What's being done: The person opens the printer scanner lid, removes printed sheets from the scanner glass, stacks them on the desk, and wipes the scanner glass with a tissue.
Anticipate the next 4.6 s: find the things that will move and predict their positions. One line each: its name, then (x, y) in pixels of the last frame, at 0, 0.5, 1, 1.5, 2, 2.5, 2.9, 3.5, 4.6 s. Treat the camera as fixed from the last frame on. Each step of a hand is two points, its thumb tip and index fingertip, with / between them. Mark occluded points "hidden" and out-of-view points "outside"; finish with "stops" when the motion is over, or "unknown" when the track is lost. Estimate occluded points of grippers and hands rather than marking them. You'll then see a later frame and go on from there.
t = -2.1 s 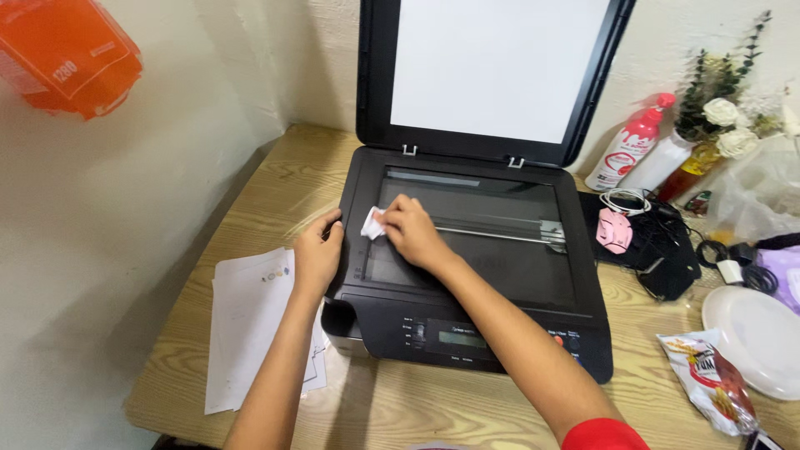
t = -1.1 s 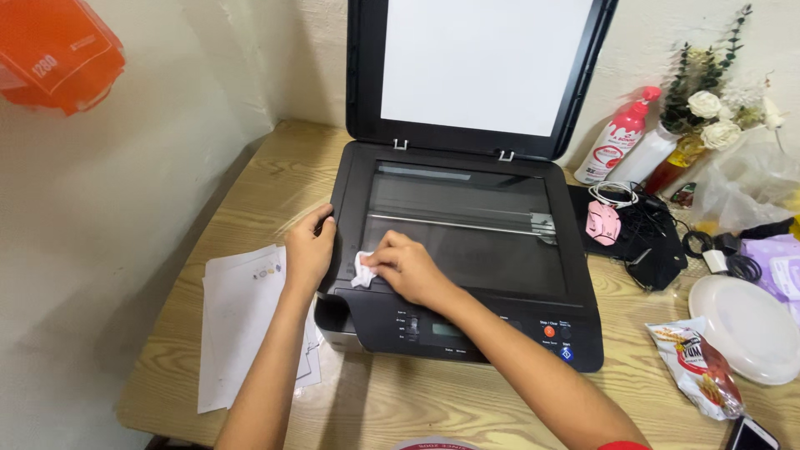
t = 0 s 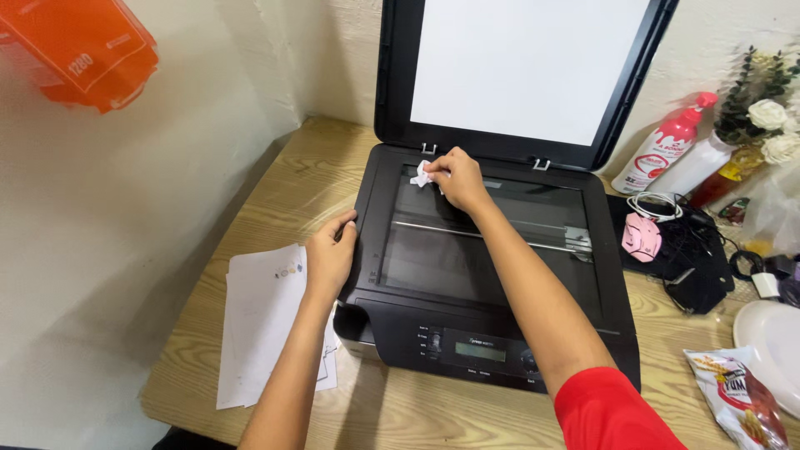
white tissue: (422, 174) (430, 237) (434, 292) (442, 277) (458, 212) (468, 184) (470, 218) (471, 289) (580, 267)
right hand: (430, 177)/(428, 168) (438, 241)/(433, 232) (441, 293)/(434, 285) (450, 276)/(444, 269) (466, 212)/(462, 203) (474, 184)/(473, 175) (478, 220)/(475, 211) (478, 291)/(471, 281) (569, 276)/(570, 267)

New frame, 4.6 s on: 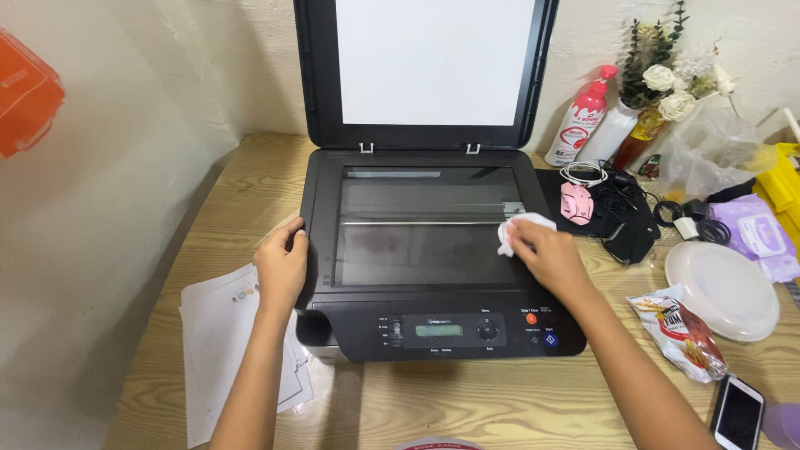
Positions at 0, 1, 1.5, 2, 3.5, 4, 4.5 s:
white tissue: (520, 230) (430, 171) (497, 173) (526, 236) (381, 276) (492, 278) (538, 252)
right hand: (511, 240)/(512, 231) (422, 177)/(415, 173) (491, 178)/(484, 173) (522, 246)/(511, 236) (388, 296)/(364, 282) (492, 295)/(475, 279) (533, 265)/(523, 250)

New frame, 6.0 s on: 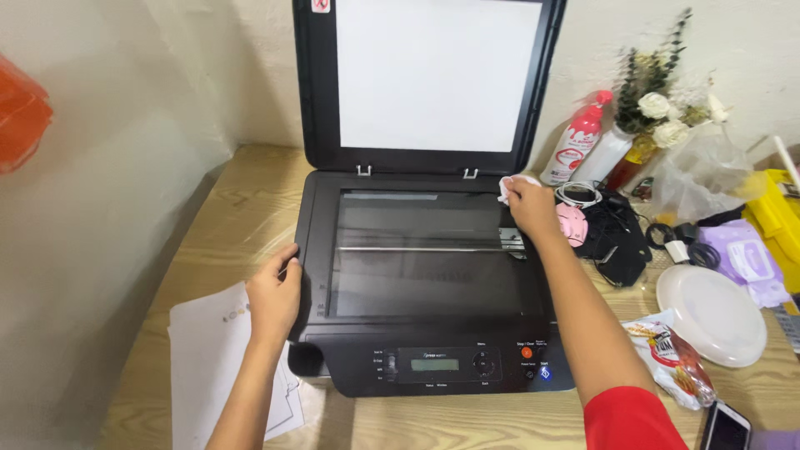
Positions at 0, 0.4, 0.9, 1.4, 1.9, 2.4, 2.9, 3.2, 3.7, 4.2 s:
white tissue: (514, 186) (521, 216) (541, 267) (547, 298) (535, 255) (526, 222) (517, 197) (514, 191) (524, 218) (536, 269)
left hand: (294, 260)/(293, 245) (289, 262)/(287, 245) (287, 262)/(284, 241) (284, 262)/(282, 242) (287, 264)/(284, 243) (288, 264)/(285, 243) (294, 265)/(289, 244) (300, 239)/(290, 217) (304, 229)/(294, 207) (297, 230)/(288, 211)
right hand: (508, 189)/(506, 182) (514, 221)/(513, 212) (533, 276)/(529, 260) (539, 310)/(535, 292) (526, 263)/(523, 250) (519, 229)/(515, 218) (512, 203)/(509, 196) (509, 196)/(505, 189) (518, 226)/(515, 215) (528, 279)/(523, 263)

